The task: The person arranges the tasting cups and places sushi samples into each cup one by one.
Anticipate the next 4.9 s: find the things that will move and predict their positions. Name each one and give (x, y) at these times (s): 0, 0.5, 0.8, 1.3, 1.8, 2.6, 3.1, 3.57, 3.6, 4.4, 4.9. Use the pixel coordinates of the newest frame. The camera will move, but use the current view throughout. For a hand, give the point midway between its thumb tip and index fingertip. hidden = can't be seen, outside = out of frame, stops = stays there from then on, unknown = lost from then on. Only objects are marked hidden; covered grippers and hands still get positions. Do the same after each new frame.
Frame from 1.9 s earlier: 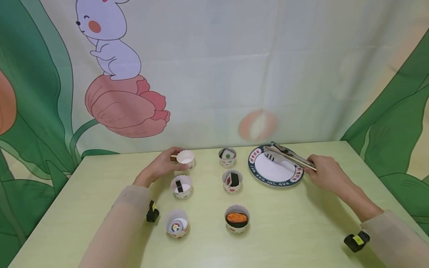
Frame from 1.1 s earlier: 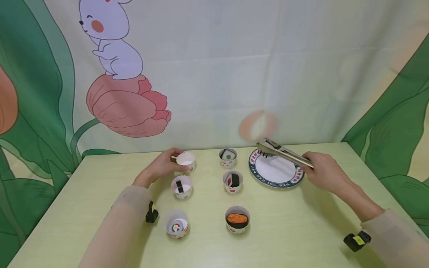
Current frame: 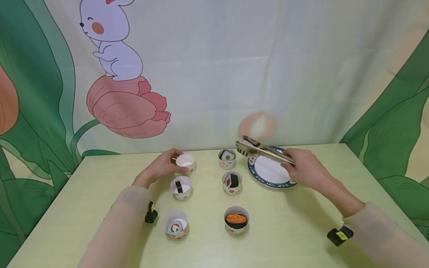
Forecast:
metal tongs: (265, 152) (253, 153) (244, 154) (233, 157) (223, 155) (215, 156) (210, 156) (206, 156) stops
triangular seaweed-wrapped sushi piece: (249, 144) (237, 144) (228, 147) (217, 150) (207, 150) (200, 151) (195, 152) (192, 153) (192, 153) (187, 160) (189, 162)
right hand: (270, 159) (260, 159) (252, 160) (242, 161) (233, 160) (226, 159) (221, 160) stops

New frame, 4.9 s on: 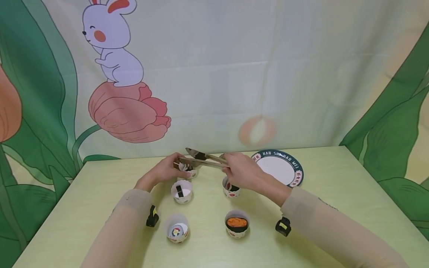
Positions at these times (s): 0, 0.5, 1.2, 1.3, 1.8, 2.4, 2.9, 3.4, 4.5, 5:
metal tongs: (204, 160) (214, 158) (228, 156) (232, 156) (246, 155) (267, 158) (283, 158) (296, 160) (326, 164) (332, 168)
left hand: (187, 164) (186, 163) (185, 164) (184, 164) (181, 165) (178, 166) (175, 165) (172, 167) (169, 170) (166, 172)
right hand: (218, 164) (223, 163) (238, 162) (240, 162) (252, 162) (271, 164) (283, 166) (294, 167) (322, 174) (329, 177)

